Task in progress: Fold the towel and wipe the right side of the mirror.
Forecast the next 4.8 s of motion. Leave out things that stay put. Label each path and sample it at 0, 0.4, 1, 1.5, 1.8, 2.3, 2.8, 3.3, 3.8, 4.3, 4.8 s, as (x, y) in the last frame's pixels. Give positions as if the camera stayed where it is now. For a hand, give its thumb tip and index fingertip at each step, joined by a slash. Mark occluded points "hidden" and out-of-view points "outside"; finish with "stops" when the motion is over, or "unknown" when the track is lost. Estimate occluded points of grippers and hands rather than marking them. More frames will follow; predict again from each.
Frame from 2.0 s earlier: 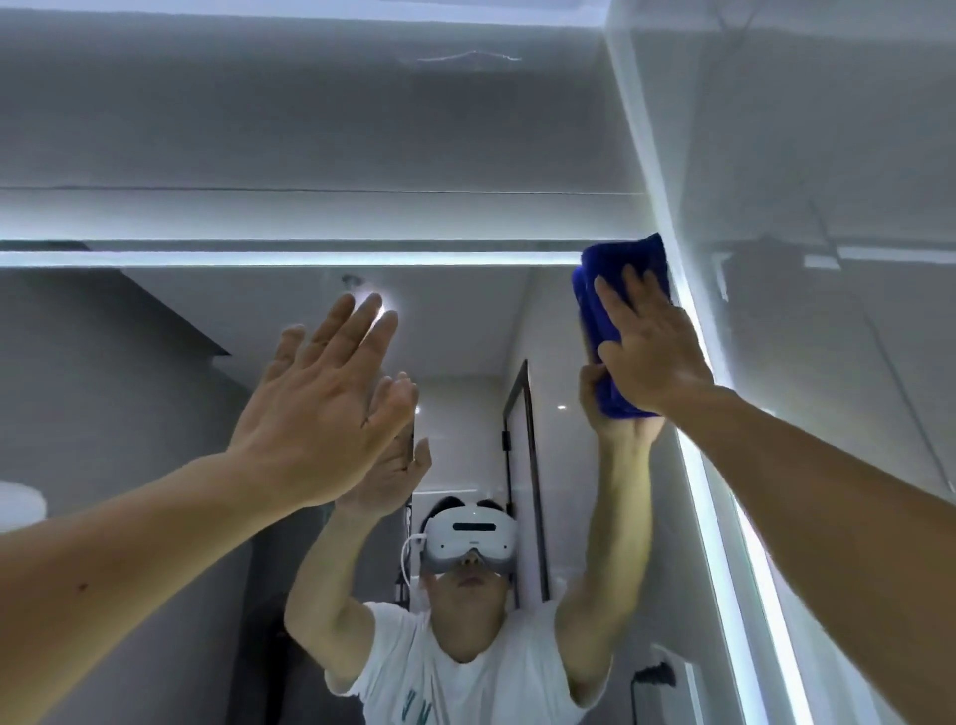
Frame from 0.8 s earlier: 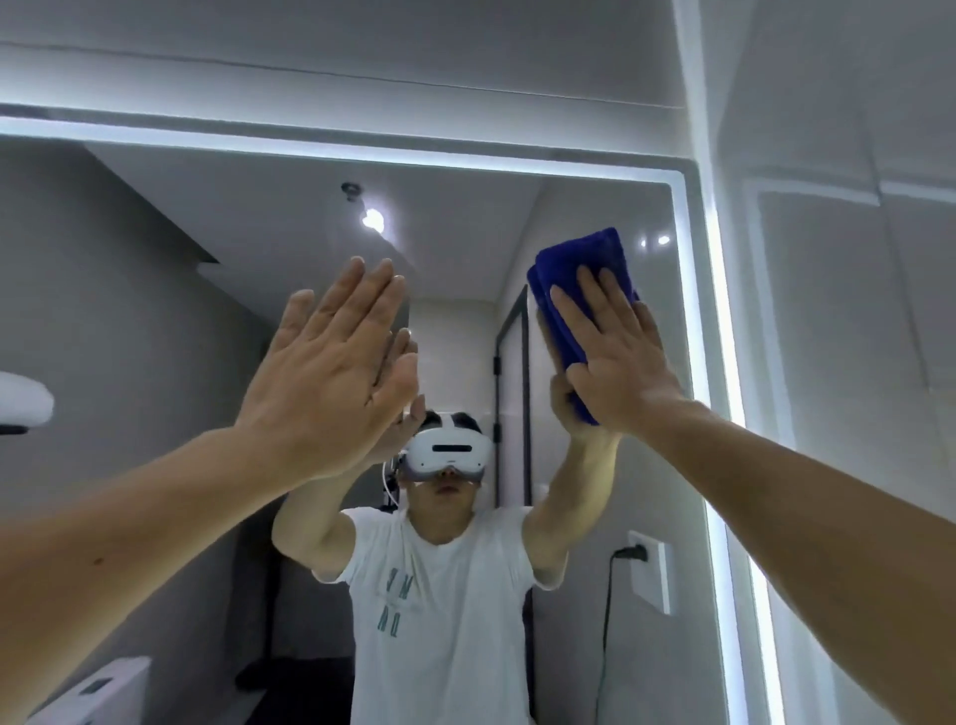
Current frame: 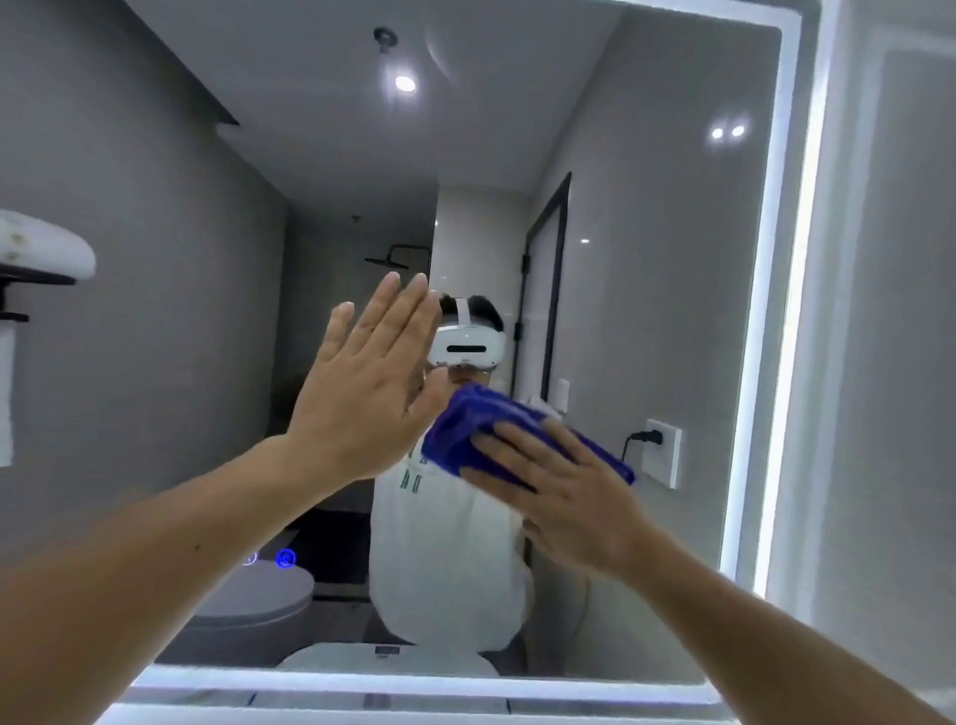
folded blue towel: (511, 445) (536, 381) (536, 695) (591, 508) (541, 668) (448, 372) (428, 493) (467, 153) outside (359, 162) (446, 10)
left hand: (441, 362)/(427, 288) (409, 417)/(389, 340) (399, 465)/(388, 383) (437, 454)/(421, 377) (400, 456)/(381, 378) (310, 418)/(291, 341) (316, 371)/(308, 293) (349, 183)/(348, 103) (244, 60)/outside (233, 72)/outside (187, 108)/outside
right hand: (529, 497)/(472, 454) (509, 430)/(497, 362) (568, 722)/outside (570, 559)/(560, 502) (557, 719)/(490, 696) (445, 419)/(401, 362) (426, 560)/(371, 506) (469, 203)/(436, 131) (458, 5)/outside (376, 230)/(315, 167) (418, 40)/outside

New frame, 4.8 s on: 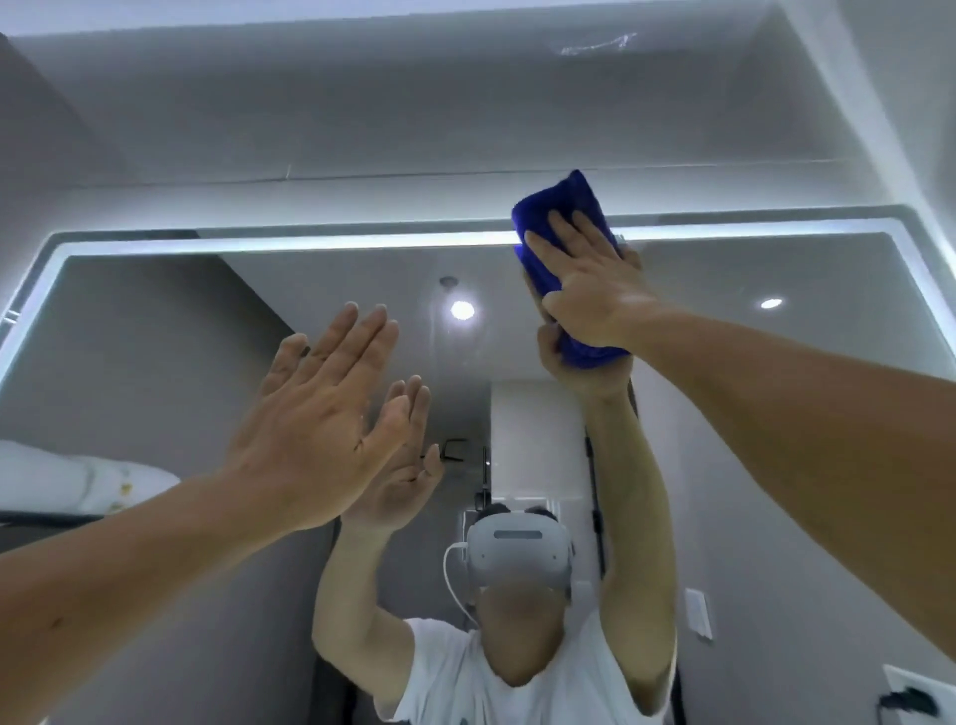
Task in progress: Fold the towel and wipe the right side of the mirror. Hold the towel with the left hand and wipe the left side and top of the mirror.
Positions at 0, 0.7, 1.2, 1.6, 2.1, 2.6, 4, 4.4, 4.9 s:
folded blue towel: (572, 266) (573, 557) (586, 544) (494, 321) (561, 647) (498, 379) outside outside outside
left hand: (396, 395)/(387, 301) (551, 558)/(538, 500) (645, 523)/(553, 459) (526, 318)/(514, 249) outside/(644, 672) (542, 397)/(539, 322) outside outside outside
right hand: (549, 291)/(533, 225) (580, 565)/(554, 468) (713, 483)/(674, 433) (713, 467)/(705, 408) (705, 560)/(680, 488) (808, 634)/(768, 539) outside outside outside

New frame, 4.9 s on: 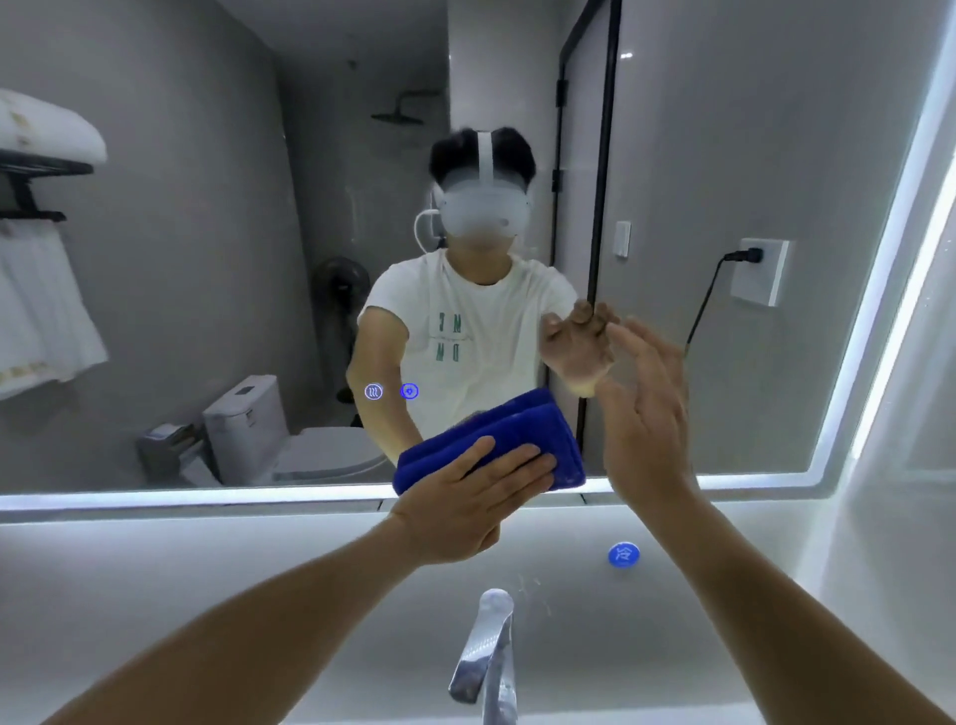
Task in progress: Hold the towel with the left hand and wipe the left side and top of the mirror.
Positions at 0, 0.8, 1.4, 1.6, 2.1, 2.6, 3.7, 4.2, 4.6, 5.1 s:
folded blue towel: (496, 448) (540, 475) (369, 447) (322, 445) (424, 456) (410, 454) (269, 210) (313, 279) (502, 275) (304, 228)
left hand: (500, 504)/(545, 461) (539, 521)/(587, 490) (374, 492)/(409, 448) (328, 485)/(362, 443) (437, 512)/(471, 461) (417, 499)/(450, 457) (325, 248)/(262, 172) (362, 287)/(315, 223) (543, 289)/(512, 213) (356, 250)/(296, 175)
right hand: (613, 376)/(602, 330) (678, 442)/(676, 390) (526, 414)/(527, 368) (510, 417)/(510, 370) (550, 405)/(548, 363) (568, 410)/(577, 360) (534, 389)/(537, 340) (539, 365)/(539, 311) (651, 382)/(652, 326) (568, 337)/(571, 285)

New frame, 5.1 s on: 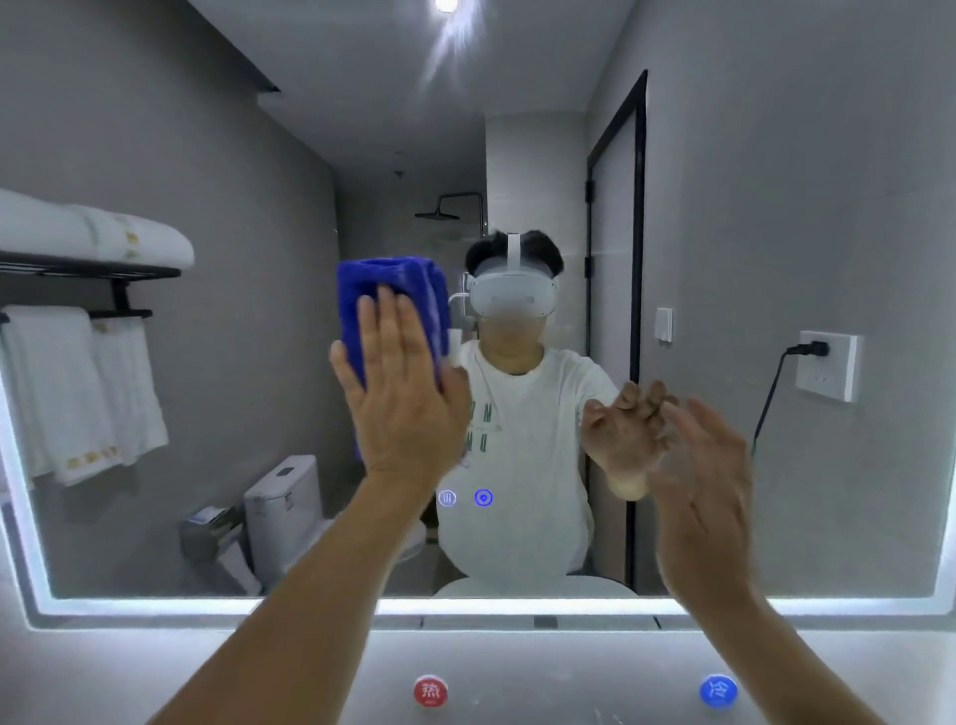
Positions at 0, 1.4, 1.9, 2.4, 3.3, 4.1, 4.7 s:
folded blue towel: (394, 344) outside (465, 191) outside outside (565, 198) (467, 9)
left hand: (439, 361)/(392, 299) (425, 9)/outside (500, 254)/(518, 193) outside outside (565, 247)/(610, 193) (507, 24)/outside
right hand: (664, 455)/(660, 399) (613, 184)/(619, 112) (635, 112)/(643, 32) (668, 32)/outside (760, 15)/outside (756, 32)/outside (682, 103)/(686, 23)

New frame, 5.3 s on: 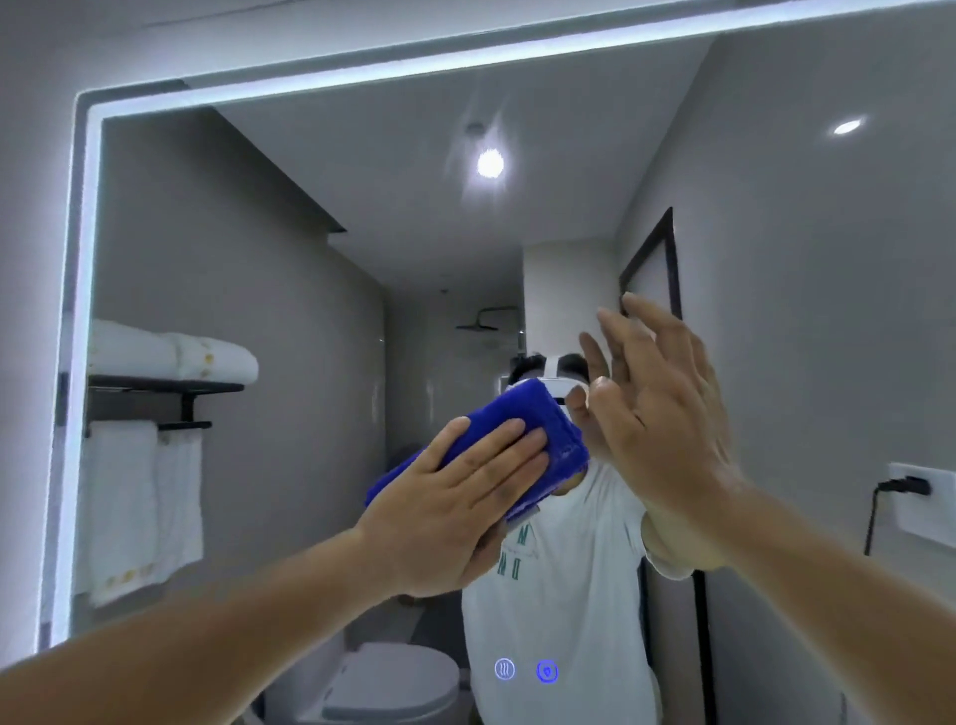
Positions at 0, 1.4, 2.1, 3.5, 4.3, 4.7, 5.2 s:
folded blue towel: (485, 456) (359, 499) outside (356, 421) (410, 354) (440, 225) (432, 121)
left hand: (503, 518)/(538, 451) (384, 547)/(389, 477) outside (361, 466)/(395, 407) (465, 397)/(453, 319) (462, 242)/(469, 172) (470, 113)/(450, 44)
right hand: (604, 379)/(603, 317) (494, 557)/(519, 480) (535, 651)/(541, 560) (475, 544)/(489, 464) (520, 418)/(525, 342) (543, 372)/(543, 304) (547, 223)/(556, 157)

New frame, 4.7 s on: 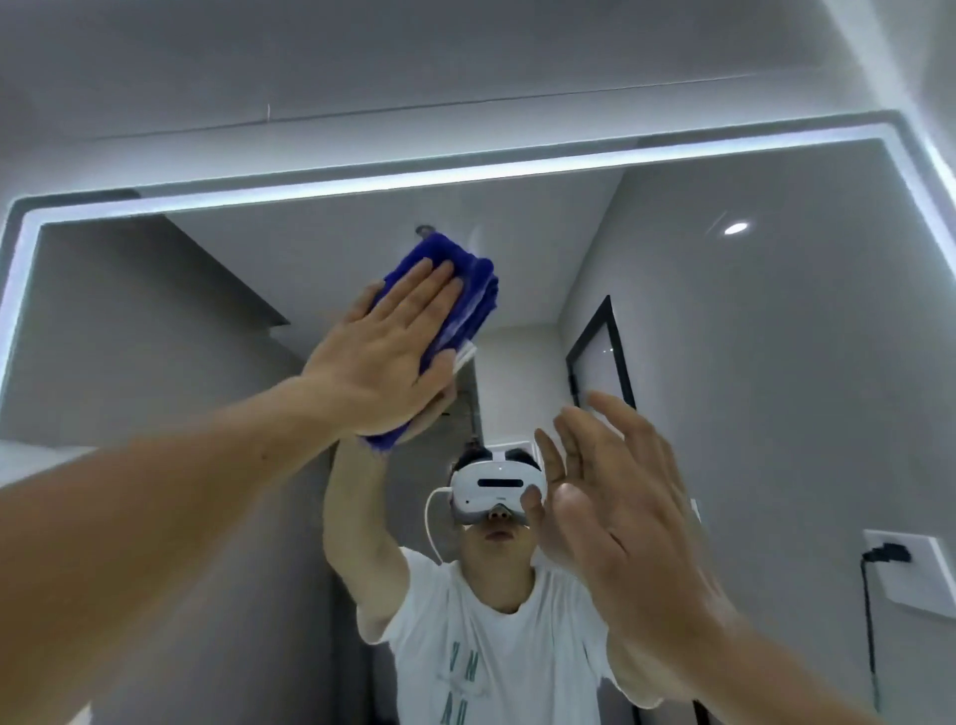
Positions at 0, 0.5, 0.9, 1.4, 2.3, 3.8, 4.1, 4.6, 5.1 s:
folded blue towel: (424, 329) (409, 230) (453, 360) (441, 195) (419, 211) (494, 345) (462, 245) (283, 243) (361, 256)
left hand: (450, 345)/(451, 277) (448, 224)/(425, 165) (498, 387)/(497, 320) (479, 189)/(457, 131) (458, 206)/(426, 146) (530, 364)/(534, 296) (494, 233)/(476, 175) (305, 230)/(275, 172) (383, 264)/(389, 200)
right hand: (566, 487)/(550, 409) (541, 326)/(542, 265) (585, 347)/(576, 282) (575, 312)/(572, 245) (589, 337)/(582, 269) (592, 331)/(592, 265) (533, 338)/(532, 270) (476, 339)/(477, 264) (493, 371)/(493, 294)

